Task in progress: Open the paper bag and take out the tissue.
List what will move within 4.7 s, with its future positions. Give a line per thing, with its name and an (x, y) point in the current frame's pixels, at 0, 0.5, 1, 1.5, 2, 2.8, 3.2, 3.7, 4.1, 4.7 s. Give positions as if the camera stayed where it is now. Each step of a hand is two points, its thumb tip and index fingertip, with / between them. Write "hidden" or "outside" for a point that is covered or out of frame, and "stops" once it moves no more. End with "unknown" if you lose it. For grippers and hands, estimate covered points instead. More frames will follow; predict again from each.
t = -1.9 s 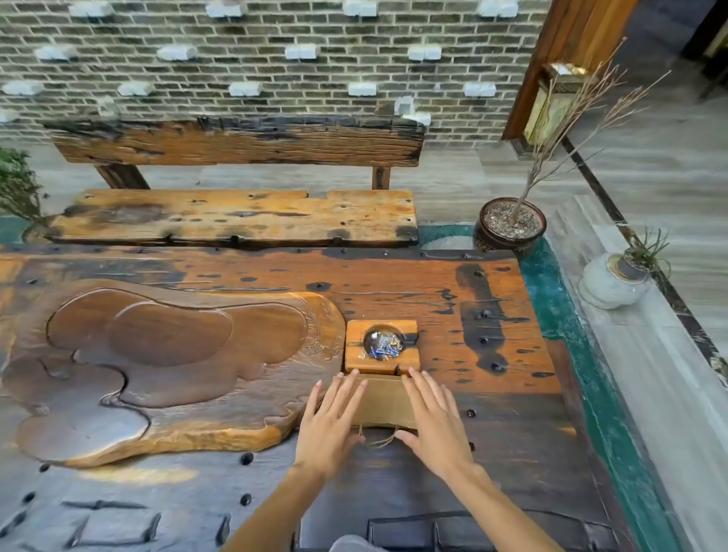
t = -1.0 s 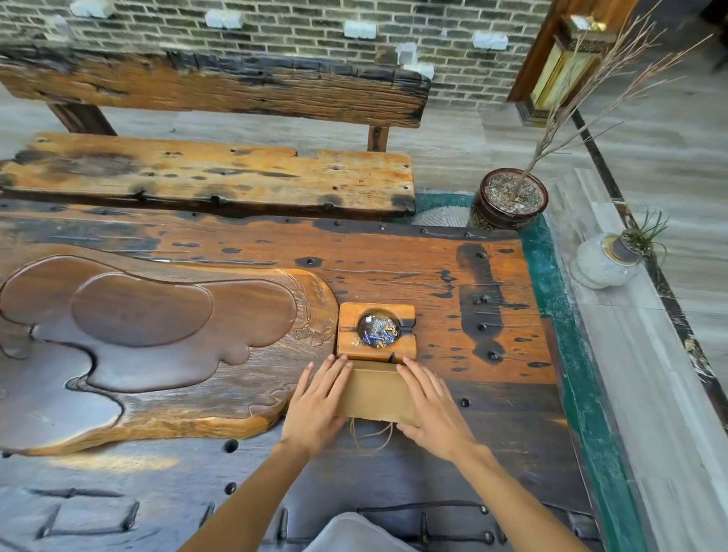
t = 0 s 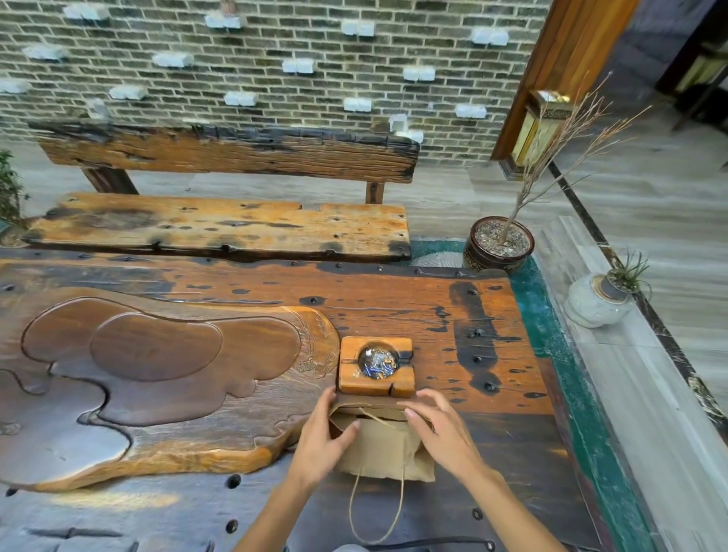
brown paper bag with handles: (381, 442) (387, 452) (386, 457) (392, 475) (391, 478) (399, 472) (401, 468) stops
white tissue: hidden (373, 478) (373, 478) (373, 478) (373, 478) (373, 478) (373, 478) (373, 478) (373, 478) (352, 462)
left hand: (358, 423)/(334, 387) (340, 432)/(318, 395) (327, 440)/(332, 424) (332, 446)/(340, 431) (330, 451)/(341, 433) (327, 453)/(334, 426) (338, 458)/(332, 414) (321, 462)/(328, 411) (325, 462)/(329, 412) (342, 466)/(346, 418)
right hand: (410, 413)/(400, 405) (416, 416)/(410, 408) (418, 417)/(412, 415) (436, 471)/(432, 447) (388, 485)/(375, 452) (416, 503)/(398, 429) (408, 495)/(397, 431) (418, 504)/(388, 424) (419, 511)/(389, 424) (429, 478)/(405, 467)

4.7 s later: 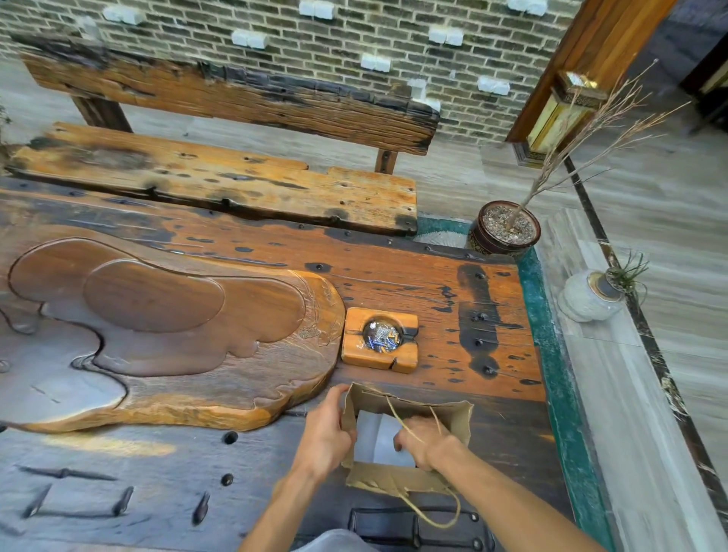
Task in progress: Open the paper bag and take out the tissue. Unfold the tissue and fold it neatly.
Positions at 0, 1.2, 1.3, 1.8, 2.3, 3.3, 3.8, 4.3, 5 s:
brown paper bag with handles: (404, 442) (405, 435) (405, 439) (408, 444) (460, 511) stops
white tissue: (380, 439) (375, 426) (377, 429) (415, 486) hidden outside hidden hidden hidden
blue and white paper cup: hidden (403, 447) (405, 446) (421, 444) stops
left hand: (347, 435)/(354, 389) (345, 430)/(347, 387) (348, 433)/(348, 392) (370, 432)/(355, 386) (454, 432)/(455, 421) (438, 350)/(444, 358) (427, 372)/(432, 356) (411, 361)/(422, 358) (392, 355)/(421, 360)
right hand: (427, 452)/(403, 440) (415, 428)/(410, 426) (413, 426)/(410, 424) (418, 430)/(433, 447) (443, 404)/(462, 416) (492, 354)/(439, 363) (463, 374)/(452, 354) (491, 365)/(474, 349) (491, 369)/(473, 379)

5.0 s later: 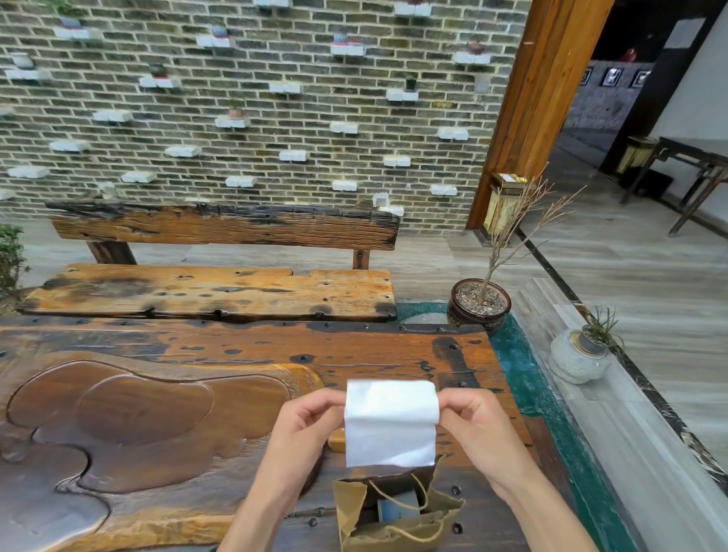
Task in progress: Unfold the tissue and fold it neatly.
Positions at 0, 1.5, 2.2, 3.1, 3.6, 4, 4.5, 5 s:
white tissue: (391, 423) (386, 401) (392, 427) (395, 403) (394, 409) (402, 430) (428, 439) (467, 498)
left hand: (344, 407)/(365, 405) (367, 365)/(371, 386) (393, 372)/(387, 392) (382, 357)/(393, 366) (371, 366)/(374, 393) (391, 380)/(400, 396) (350, 387)/(375, 409) (356, 492)/(366, 506)
right hand: (428, 408)/(408, 414) (410, 363)/(399, 384) (414, 373)/(401, 371) (415, 373)/(402, 378) (416, 356)/(405, 380) (412, 391)/(384, 392) (429, 406)/(408, 393) (465, 469)/(443, 454)

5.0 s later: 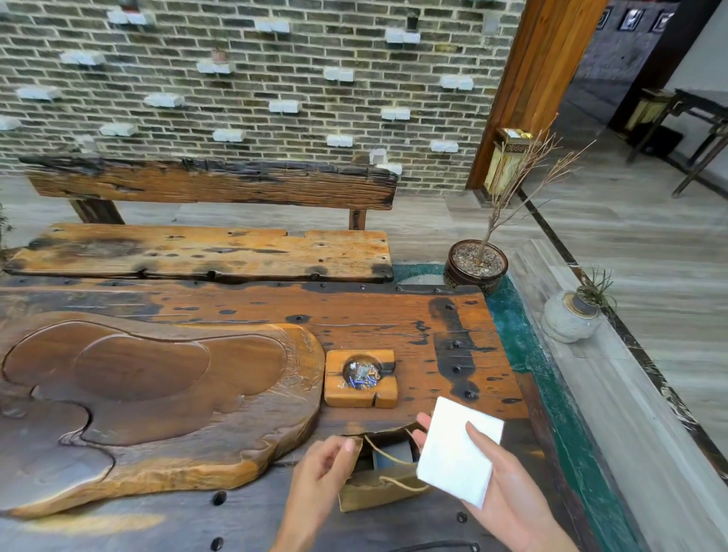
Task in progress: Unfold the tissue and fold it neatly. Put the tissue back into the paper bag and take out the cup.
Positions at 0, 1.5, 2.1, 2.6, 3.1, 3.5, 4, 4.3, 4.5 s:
brown paper bag with handles: (381, 469) (373, 474) (377, 478) (370, 475) (366, 470) (367, 468) (367, 466) (369, 463) (373, 457)
white tissue: (460, 451) (391, 471) (358, 462) (345, 465) (345, 464) (343, 468) (342, 471) (350, 460) (350, 460)
blue and white paper cup: (392, 456) hidden hidden hidden hidden hidden hidden hidden (370, 465)
left hand: (352, 445)/(361, 458) (338, 482)/(340, 421) (327, 495)/(331, 427) (326, 493)/(322, 428) (321, 486)/(320, 424) (319, 487)/(320, 423) (322, 481)/(319, 419) stops
right hand: (459, 424)/(438, 410) (383, 464)/(378, 454) (355, 455)/(354, 452) (344, 465)/(334, 465) (343, 468)/(335, 472) (350, 471)/(342, 481) (346, 468)/(350, 477) (357, 462)/(362, 469) (371, 463)/(370, 466)

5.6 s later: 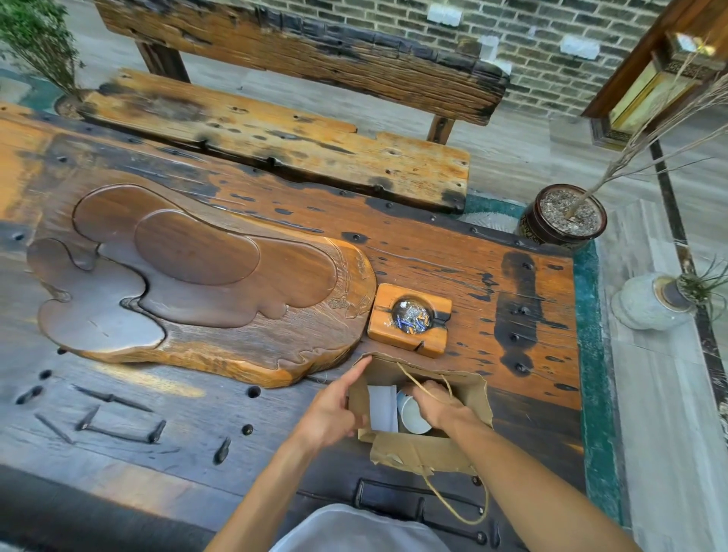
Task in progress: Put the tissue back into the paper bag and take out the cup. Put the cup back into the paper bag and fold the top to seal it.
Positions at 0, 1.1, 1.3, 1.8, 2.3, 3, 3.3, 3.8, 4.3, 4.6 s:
brown paper bag with handles: (421, 417) (425, 415) (425, 415) (425, 415) (426, 419) (431, 424) (433, 431) (423, 444) (419, 435) (414, 437)
blue and white paper cup: (415, 414) (420, 411) (420, 412) (428, 415) (431, 417) (431, 417) (431, 417) hidden hidden hidden
left hand: (358, 426)/(371, 361) (366, 419)/(376, 354) (366, 419)/(376, 354) (368, 421)/(378, 358) (378, 423)/(390, 359) (359, 347)/(367, 371) (378, 363)/(387, 385) (383, 413)/(379, 398) (380, 413)/(380, 401) (403, 417)/(408, 409)
right hand: (424, 398)/(411, 382) (431, 411)/(428, 404) (432, 414)/(431, 405) (411, 405)/(434, 385) (443, 429)/(440, 413) (512, 368)/(500, 381) (481, 376)/(468, 396) (468, 450)/(461, 428) (459, 438)/(461, 424) (422, 426)/(420, 415)

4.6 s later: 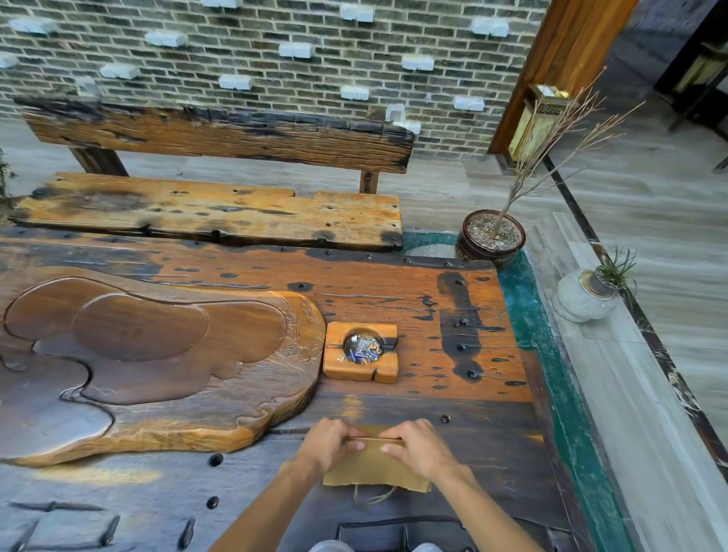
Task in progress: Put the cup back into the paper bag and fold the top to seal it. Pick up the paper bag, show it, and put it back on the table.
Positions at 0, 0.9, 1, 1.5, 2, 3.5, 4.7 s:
brown paper bag with handles: (375, 460) (374, 459) (375, 459) (376, 462) (377, 463) (382, 422) (456, 133)
left hand: (363, 443)/(367, 435) (355, 445)/(354, 447) (352, 444)/(352, 447) (351, 450)/(350, 448) (342, 455)/(343, 451) (333, 397)/(333, 409) (334, 32)/(319, 90)
right hand: (381, 446)/(379, 437) (388, 439)/(402, 450) (396, 438)/(393, 438) (400, 447)/(412, 450) (415, 453)/(418, 454) (434, 406)/(442, 411) (571, 77)/(606, 42)

